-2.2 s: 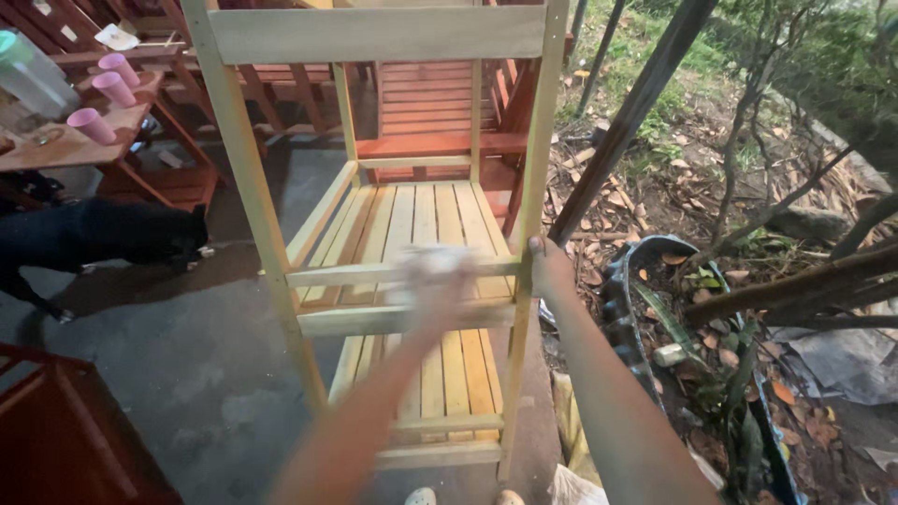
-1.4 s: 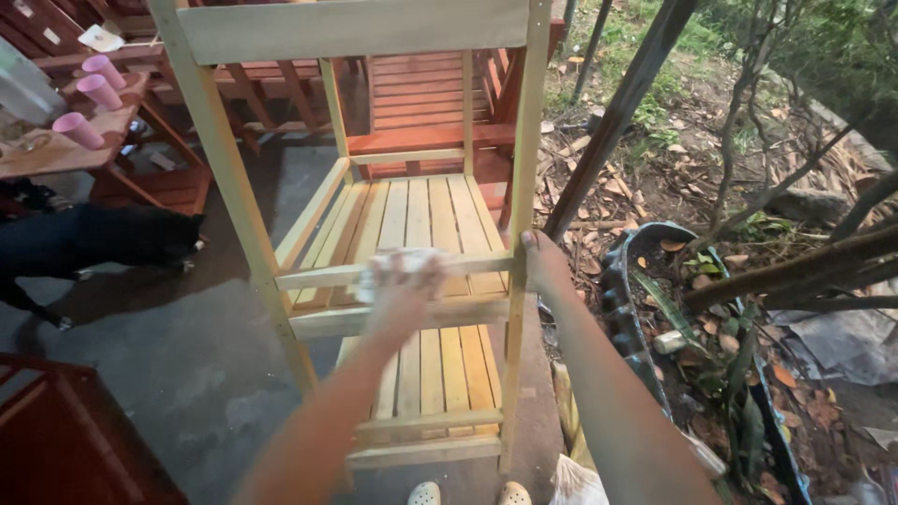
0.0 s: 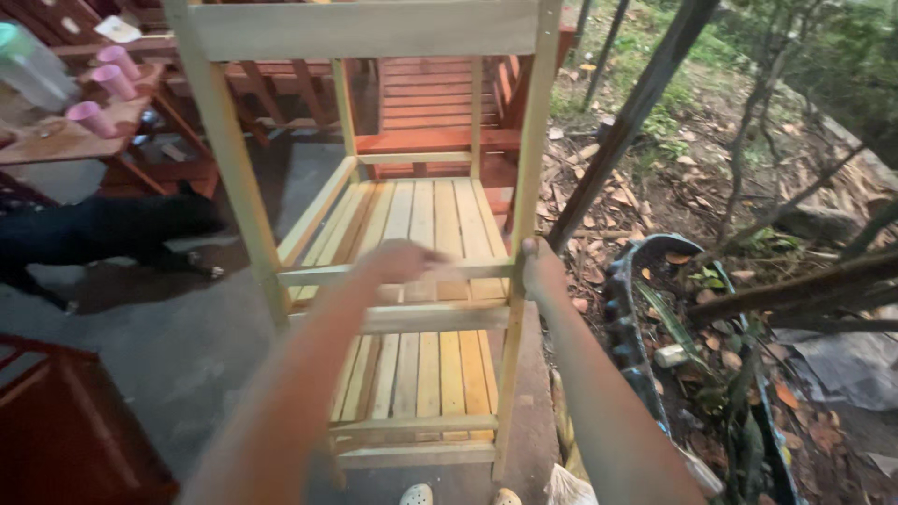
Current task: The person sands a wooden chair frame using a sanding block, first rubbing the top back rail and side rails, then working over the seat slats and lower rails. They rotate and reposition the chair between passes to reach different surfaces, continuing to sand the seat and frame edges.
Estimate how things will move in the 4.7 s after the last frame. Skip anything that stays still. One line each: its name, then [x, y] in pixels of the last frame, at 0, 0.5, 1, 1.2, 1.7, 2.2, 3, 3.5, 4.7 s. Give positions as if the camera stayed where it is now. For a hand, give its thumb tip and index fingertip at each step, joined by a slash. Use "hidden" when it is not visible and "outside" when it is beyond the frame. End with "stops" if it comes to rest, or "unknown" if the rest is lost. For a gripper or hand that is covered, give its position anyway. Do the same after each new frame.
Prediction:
folded sandpaper sheet, maroon with white printed back: [407, 272] [426, 274] [331, 284] [260, 299] [360, 272] [372, 314] [317, 284] [361, 310] [350, 275]
left hand: [433, 270]/[434, 263] [444, 271]/[448, 263] [344, 276]/[352, 272] [291, 295]/[295, 286] [366, 289]/[393, 271] [362, 342]/[365, 307] [342, 276]/[349, 264] [339, 302]/[331, 281] [238, 257]/[243, 244]
right hand: [529, 241]/[529, 242] [481, 246]/[483, 246] [478, 251]/[482, 251] [479, 258]/[480, 260] [456, 242]/[460, 246] [512, 277]/[507, 284] [472, 244]/[516, 237] [369, 299]/[384, 290] [338, 282]/[328, 266]

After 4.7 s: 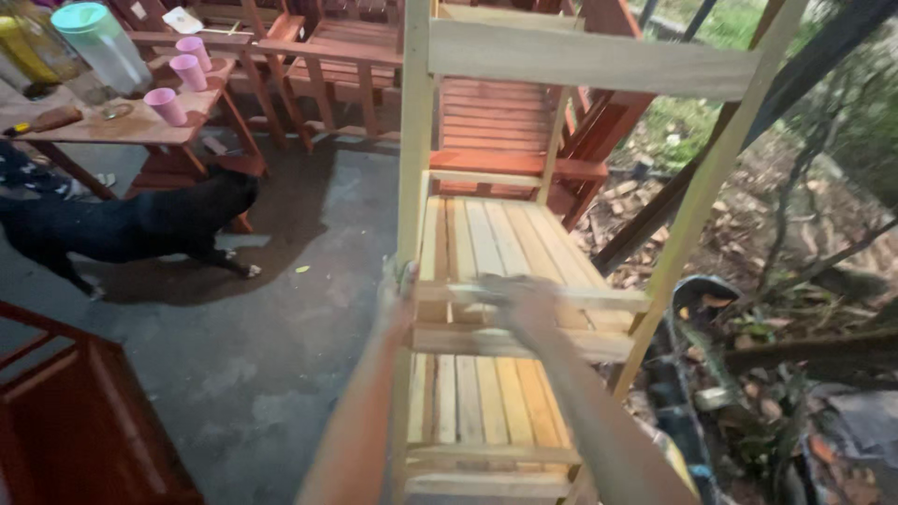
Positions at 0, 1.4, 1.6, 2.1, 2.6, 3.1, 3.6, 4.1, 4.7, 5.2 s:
folded sandpaper sheet, maroon with white printed back: [508, 296] [482, 271] [557, 265] [461, 244] [622, 278] [573, 270] [475, 246] [518, 249] [486, 247] [506, 249]
left hand: [416, 263]/[409, 250] [432, 248]/[425, 250] [432, 239]/[425, 248] [423, 236]/[423, 236] [430, 232]/[406, 233] [515, 253]/[512, 240] [458, 245]/[451, 221] [455, 249]/[446, 222] [453, 249]/[438, 229] [458, 252]/[439, 240]
right hand: [496, 301]/[486, 283] [480, 267]/[469, 265] [550, 263]/[535, 262] [452, 266]/[452, 251] [635, 282]/[631, 273] [614, 262]/[598, 250] [498, 251]/[495, 240] [538, 252]/[535, 241] [520, 244]/[504, 233] [529, 251]/[514, 238]

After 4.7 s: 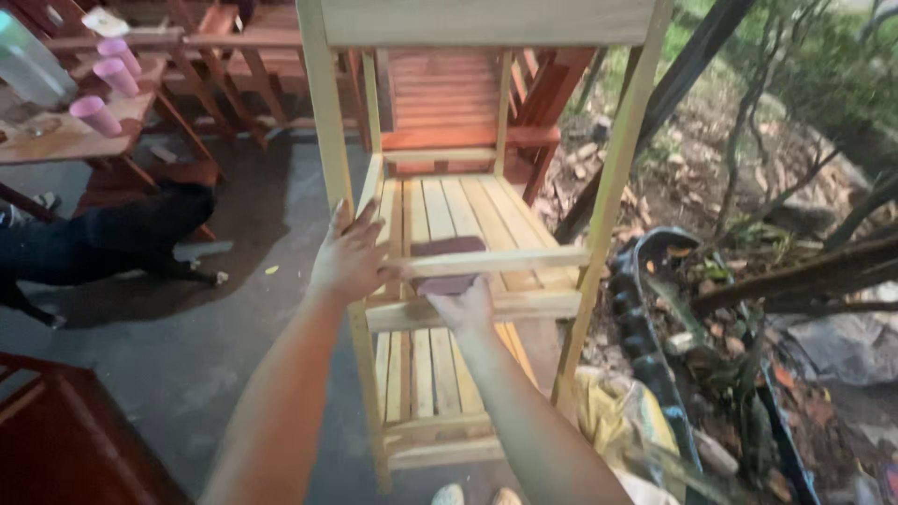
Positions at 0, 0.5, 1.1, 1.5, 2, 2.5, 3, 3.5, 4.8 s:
folded sandpaper sheet, maroon with white printed back: [448, 264] [471, 265] [494, 265] [465, 276] [434, 271] [410, 270] [461, 273] [440, 272] [506, 257]
left hand: [402, 275]/[383, 250] [410, 277]/[386, 263] [358, 244]/[360, 216] [346, 246]/[355, 226] [348, 240]/[356, 226] [348, 234]/[353, 222] [343, 232]/[346, 221] [334, 230]/[339, 217] [351, 222]/[354, 218]
right hand: [488, 255]/[468, 243] [500, 264]/[481, 249] [521, 268]/[504, 253] [503, 277]/[479, 260] [475, 282]/[461, 268] [435, 277]/[419, 260] [482, 284]/[468, 265] [450, 284]/[434, 263] [527, 268]/[513, 246]

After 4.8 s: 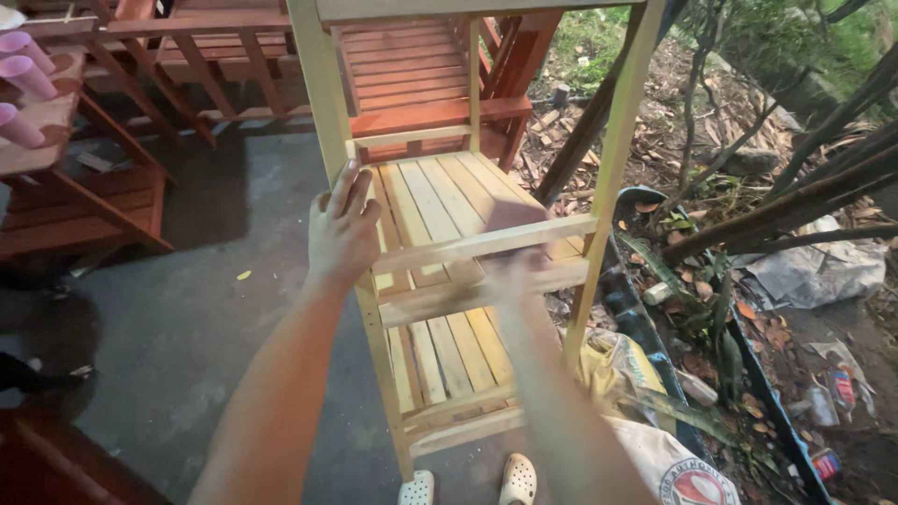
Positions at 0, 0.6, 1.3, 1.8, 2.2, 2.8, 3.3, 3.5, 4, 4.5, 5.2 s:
folded sandpaper sheet, maroon with white printed back: [514, 236] [488, 247] [524, 264] [541, 273] [439, 305] [501, 308] [469, 260] [557, 238] [555, 241] [527, 236] [560, 232]
left hand: [370, 218]/[372, 213] [366, 223]/[369, 218] [362, 234]/[364, 224] [364, 238]/[366, 226] [364, 243]/[364, 226] [492, 325]/[506, 276] [489, 288]/[521, 261] [561, 264]/[591, 237] [553, 262]/[580, 244] [538, 261]/[563, 239] [563, 249]/[576, 234]
right hand: [537, 244]/[519, 224] [533, 254]/[507, 224] [545, 236]/[570, 237] [558, 244]/[556, 245] [474, 281]/[469, 283] [553, 275]/[569, 252] [603, 245]/[605, 223] [604, 246]/[601, 228] [598, 245]/[593, 238] [588, 241]/[586, 240] [584, 239]/[580, 232]

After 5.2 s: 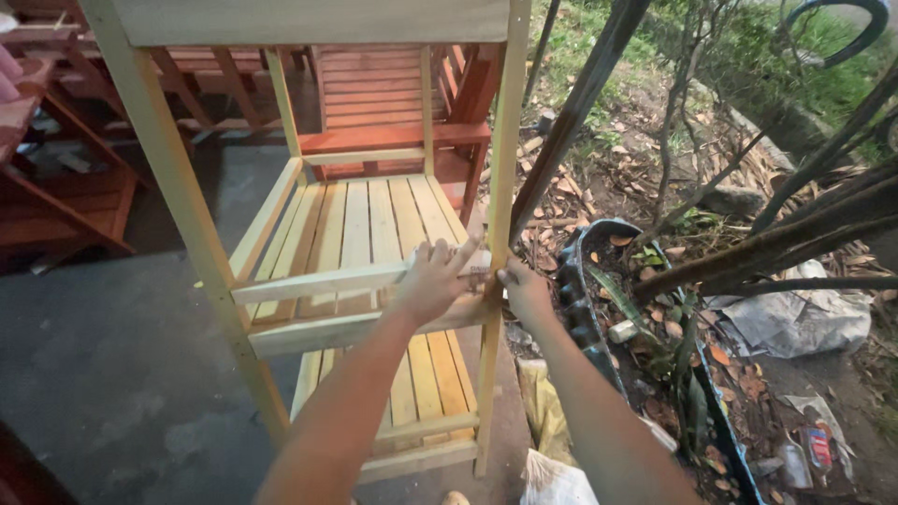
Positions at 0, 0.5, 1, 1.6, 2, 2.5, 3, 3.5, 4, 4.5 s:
folded sandpaper sheet, maroon with white printed back: [460, 267] [428, 264] [402, 265] [420, 265] [335, 281] [383, 274] [446, 270] [317, 292] [205, 315] [179, 316]
left hand: [462, 286]/[477, 270] [442, 285]/[453, 275] [436, 285]/[438, 259] [440, 287]/[448, 276] [366, 303]/[380, 288] [405, 299]/[408, 290] [451, 294]/[456, 281] [344, 309]/[367, 294] [249, 355]/[254, 328] [151, 287]/[163, 283]
right hand: [499, 274]/[497, 267] [497, 272]/[500, 264] [496, 269]/[500, 273] [498, 272]/[497, 265] [496, 272]/[498, 267] [497, 273]/[498, 267] [497, 278]/[504, 283] [500, 279]/[502, 278] [408, 262]/[411, 239] [325, 262]/[346, 264]

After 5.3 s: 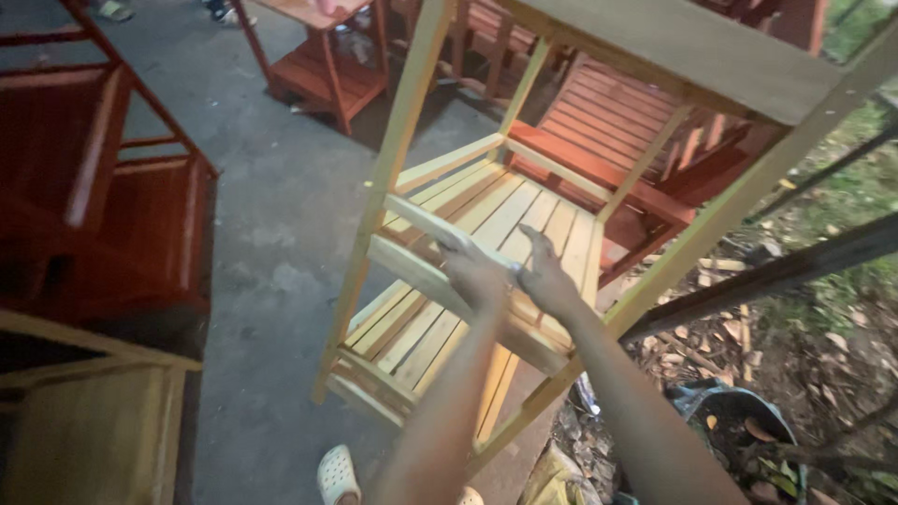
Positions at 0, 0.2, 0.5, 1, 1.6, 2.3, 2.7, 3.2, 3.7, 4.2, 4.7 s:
folded sandpaper sheet, maroon with white printed back: [466, 252] [404, 216] [409, 218] [391, 204] [406, 232] [383, 218] [362, 206] [357, 178] [336, 185] [343, 204] [364, 221]
left hand: [445, 232]/[442, 231] [424, 220]/[429, 228] [438, 225]/[430, 230] [414, 198]/[391, 193] [436, 222]/[419, 199] [421, 221]/[402, 196] [388, 206]/[361, 193] [382, 181]/[354, 153] [360, 190]/[347, 180] [362, 208]/[352, 200] [377, 215]/[361, 195]
right hand: [513, 266]/[523, 225] [510, 264]/[516, 228] [505, 261]/[508, 225] [503, 263]/[496, 231] [499, 260]/[489, 229] [487, 247]/[478, 230] [476, 242]/[471, 230] [473, 244]/[470, 231] [451, 249]/[452, 236] [440, 251]/[443, 237] [436, 250]/[441, 237]

